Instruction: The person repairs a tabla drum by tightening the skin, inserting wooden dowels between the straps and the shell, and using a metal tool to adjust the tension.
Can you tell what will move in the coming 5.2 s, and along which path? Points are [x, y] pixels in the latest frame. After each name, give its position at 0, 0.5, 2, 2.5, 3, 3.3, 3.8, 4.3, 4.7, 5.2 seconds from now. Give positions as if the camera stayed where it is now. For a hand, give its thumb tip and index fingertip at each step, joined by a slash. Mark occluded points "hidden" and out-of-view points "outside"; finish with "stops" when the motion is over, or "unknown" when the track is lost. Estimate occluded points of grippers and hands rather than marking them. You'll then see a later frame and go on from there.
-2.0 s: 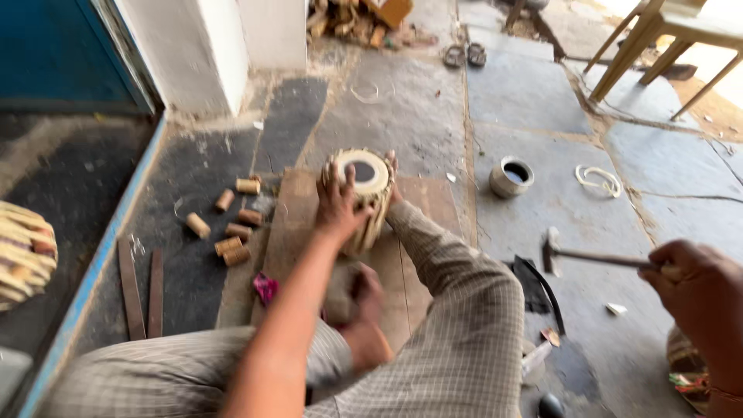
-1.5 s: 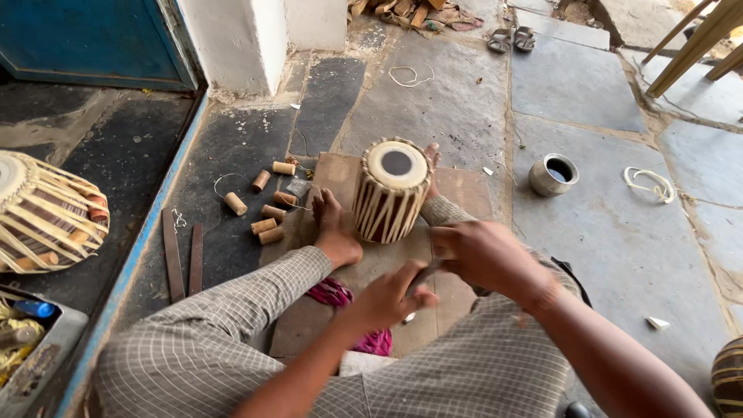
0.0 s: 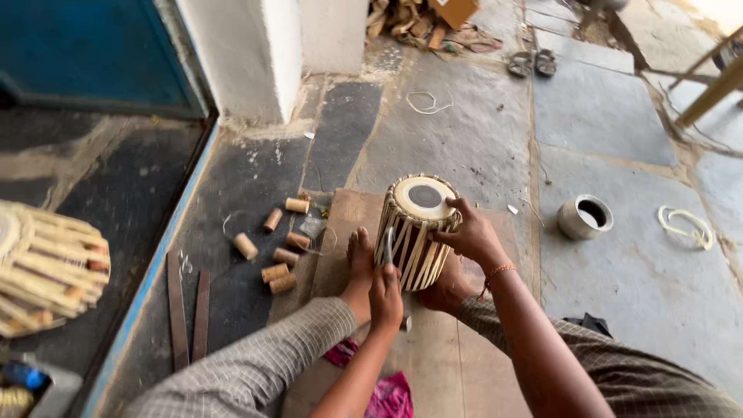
small tabla drum: [418, 229] [418, 239] [415, 238] [424, 228] [417, 232] [412, 252] [412, 264] [409, 250] stops
metal hammer with hooked handle: [389, 253] [384, 285] [391, 325] [379, 315] [350, 319] [351, 310] [303, 322] [243, 309] [276, 296] [371, 298]
wooden dowel: [282, 283] [282, 283] [282, 283] [282, 283] [282, 283] [282, 283] [282, 283] [294, 278] [306, 272] [498, 194]
left hand: [389, 260]/[365, 238] [396, 289]/[388, 286] [433, 365]/[417, 358] [413, 349]/[405, 346] [367, 324]/[364, 333] [391, 337]/[377, 324] [354, 346]/[337, 329] [285, 355]/[280, 339] [315, 338]/[311, 325] [417, 340]/[407, 328]
right hand: [429, 236]/[449, 198] [435, 252]/[455, 209] [416, 290]/[404, 283] [404, 267]/[386, 248] [390, 289]/[355, 264] [379, 290]/[393, 234] [389, 323]/[388, 273] [253, 290]/[251, 279] [302, 290]/[306, 261] [485, 204]/[490, 184]

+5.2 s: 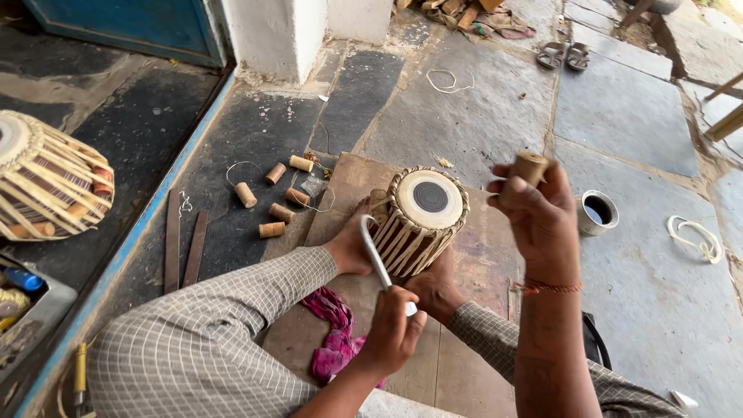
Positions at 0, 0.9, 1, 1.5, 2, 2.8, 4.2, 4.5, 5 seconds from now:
small tabla drum: [419, 218] [419, 218] [419, 218] [434, 212] [436, 211] [419, 238] [421, 222] stops
metal hammer with hooked handle: [382, 267] [394, 310] [388, 313] [396, 294] [396, 282] [357, 274] [380, 266] [389, 272] [395, 291]
wooden dowel: [525, 176] [414, 261] [406, 281] hidden hidden hidden hidden hidden hidden
wooden dowel: [282, 212] [282, 212] [282, 212] [282, 212] [282, 212] [282, 212] [487, 197] [540, 209] [428, 222]
left hand: [422, 311]/[414, 299] [424, 357]/[413, 342] [423, 358]/[410, 346] [422, 329]/[413, 322] [419, 316]/[411, 314] [374, 287]/[367, 283] [422, 319]/[413, 315] [428, 315]/[418, 311] [421, 332]/[409, 329]
right hand: [513, 182]/[520, 164] [423, 259]/[425, 239] [406, 281]/[413, 260] [417, 261]/[406, 252] [411, 235]/[392, 219] [430, 266]/[456, 208] [495, 193]/[496, 193] [570, 213]/[572, 213] [431, 241]/[440, 238]

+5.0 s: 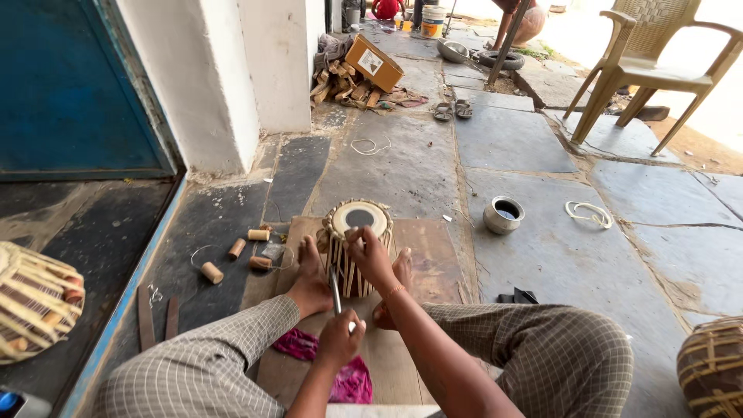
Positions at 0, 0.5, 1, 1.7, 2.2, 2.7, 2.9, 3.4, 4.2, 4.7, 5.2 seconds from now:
small tabla drum: [358, 244] [352, 243] [361, 235] [372, 234] [353, 237] [345, 254] [350, 246] stops
metal hammer with hooked handle: [337, 296] [334, 300] [333, 291] [336, 281] [306, 286] [235, 295] [185, 291] [215, 290] [329, 281] [337, 299] [348, 304]
wooden dowel: [260, 264] [260, 264] [260, 264] [260, 264] [260, 264] [260, 264] [260, 264] [227, 256] [406, 200] [381, 203] [400, 245]
left hand: [365, 323]/[356, 325] [362, 333]/[350, 328] [363, 315]/[353, 315] [359, 300]/[351, 302] [320, 299]/[315, 305] [257, 295]/[257, 298] [213, 304]/[221, 304] [234, 314]/[238, 317] [375, 316]/[364, 299] [376, 333]/[367, 322] [382, 345]/[375, 333]
right hand: [348, 244]/[354, 241] [355, 241]/[353, 234] [357, 267]/[350, 264] [351, 268]/[334, 236] [323, 262]/[318, 226] [333, 276]/[330, 235] [269, 291]/[257, 277] [227, 259]/[227, 244] [406, 190]/[400, 184] [382, 199]/[381, 193] [398, 240]/[395, 231]

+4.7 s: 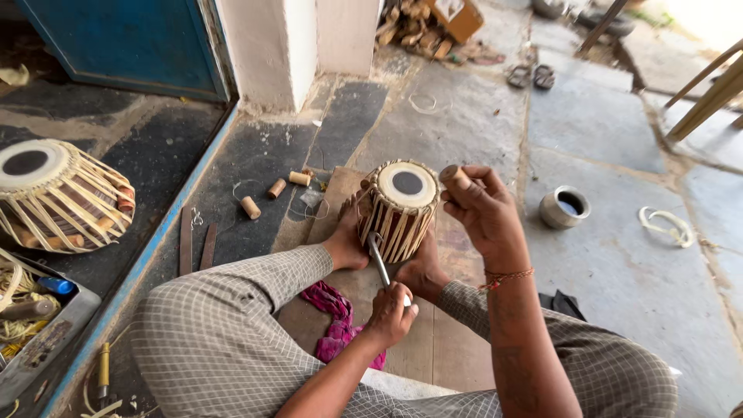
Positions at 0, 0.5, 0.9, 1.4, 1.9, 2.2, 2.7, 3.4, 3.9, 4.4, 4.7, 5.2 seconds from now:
small tabla drum: [399, 209] [399, 209] [399, 209] [401, 227] [407, 211] [412, 199] [394, 210] [404, 218] stops
metal hammer with hooked handle: [382, 267] [391, 273] [380, 279] [372, 292] [368, 272] [369, 256] [346, 259] [244, 247] [278, 229] [377, 244] [391, 263] [378, 275]
wooden dowel: [457, 182] [471, 247] [426, 225] hidden hidden hidden hidden hidden hidden hidden hidden hidden
wooden dowel: [262, 279] [262, 279] [262, 279] [262, 279] [262, 279] [262, 279] [262, 279] [262, 279] [287, 243] [466, 179] [474, 185] [406, 245]
left hand: [416, 309]/[409, 297] [419, 321]/[414, 307] [409, 321]/[402, 309] [399, 325]/[386, 313] [394, 301]/[387, 299] [393, 286]/[384, 284] [358, 277]/[350, 281] [287, 268]/[287, 263] [318, 267]/[316, 259] [417, 283]/[410, 277] [423, 305]/[417, 297] [406, 306]/[398, 300]
right hand: [466, 181]/[465, 173] [482, 235]/[478, 223] [426, 228]/[423, 212] [396, 278]/[389, 261] [396, 239]/[384, 233] [386, 222]/[373, 206] [385, 239]/[401, 189] [299, 290]/[293, 276] [286, 256]/[281, 241] [470, 185]/[465, 158] [474, 190]/[471, 160] [398, 247]/[409, 231]

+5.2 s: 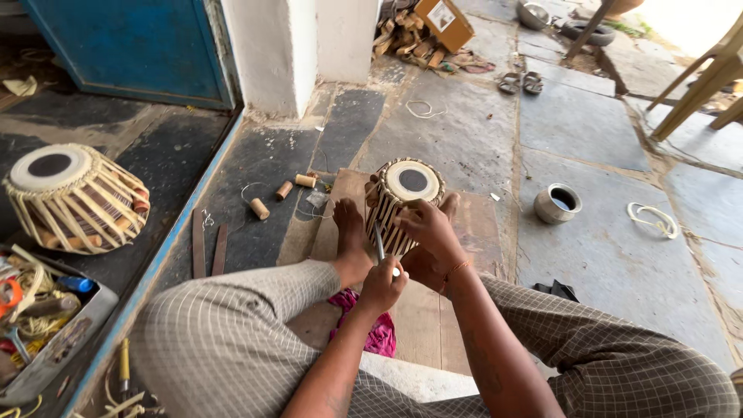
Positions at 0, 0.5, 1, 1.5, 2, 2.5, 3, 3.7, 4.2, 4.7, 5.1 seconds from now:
small tabla drum: [404, 203] [411, 207] [406, 189] [397, 182] [394, 188] [394, 188] [397, 192] stops
metal hammer with hooked handle: [381, 247] [383, 257] [373, 234] [365, 226] [346, 221] [342, 211] [308, 213] [256, 227] [376, 228] [392, 234] [395, 248]
wooden dowel: [259, 209] [259, 209] [259, 209] [259, 209] [259, 209] [259, 209] [259, 209] [239, 211] [461, 145] [550, 158] [476, 184]
left hand: [405, 274]/[398, 269] [405, 283]/[397, 282] [393, 260]/[388, 255] [383, 250]/[377, 248] [353, 239]/[347, 243] [357, 230]/[349, 230] [343, 230]/[333, 227] [302, 256]/[289, 252] [410, 268]/[403, 257] [424, 277]/[420, 266] [423, 286]/[415, 278]
right hand: [400, 217]/[408, 206] [402, 244]/[397, 236] [391, 213]/[384, 203] [381, 220]/[365, 194] [400, 201]/[384, 192] [395, 193]/[383, 191] [406, 215]/[421, 173] [244, 226]/[241, 222] [449, 145]/[456, 116] [557, 166]/[563, 122] [479, 185]/[486, 166]

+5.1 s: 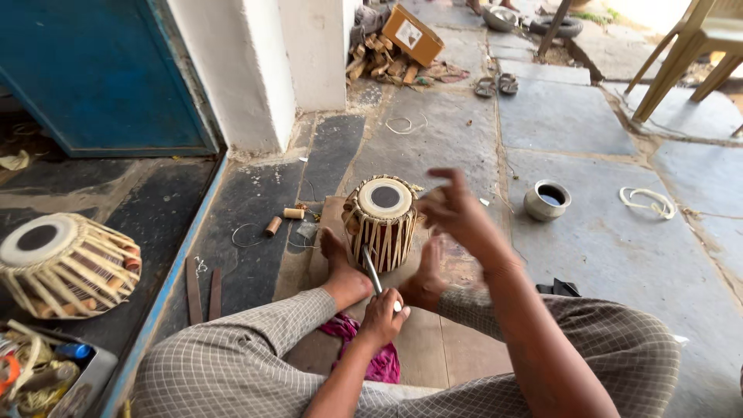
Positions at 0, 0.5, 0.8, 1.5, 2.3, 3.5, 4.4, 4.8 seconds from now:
small tabla drum: [381, 221] [382, 211] [384, 208] [390, 198] [383, 218] stops
metal hammer with hooked handle: [374, 276] [369, 269] [364, 267] [359, 242] [325, 254] [259, 273] [369, 257] [372, 268]
pale wooden dowel: [294, 214] [294, 214] [294, 214] [294, 214] [294, 214] [280, 249] [407, 208] [397, 212]
left hand: [407, 310]/[398, 303] [397, 304]/[384, 298] [393, 295]/[383, 292] [384, 270]/[377, 270] [347, 264]/[340, 266] [295, 293]/[290, 294] [370, 237]/[361, 235] [403, 294]/[397, 290]
right hand: [425, 207]/[430, 187] [388, 260]/[382, 245] [381, 244]/[372, 237] [374, 227]/[356, 202] [372, 238]/[375, 195] [280, 258]/[281, 243] [402, 217]/[400, 198] [391, 220]/[398, 203]

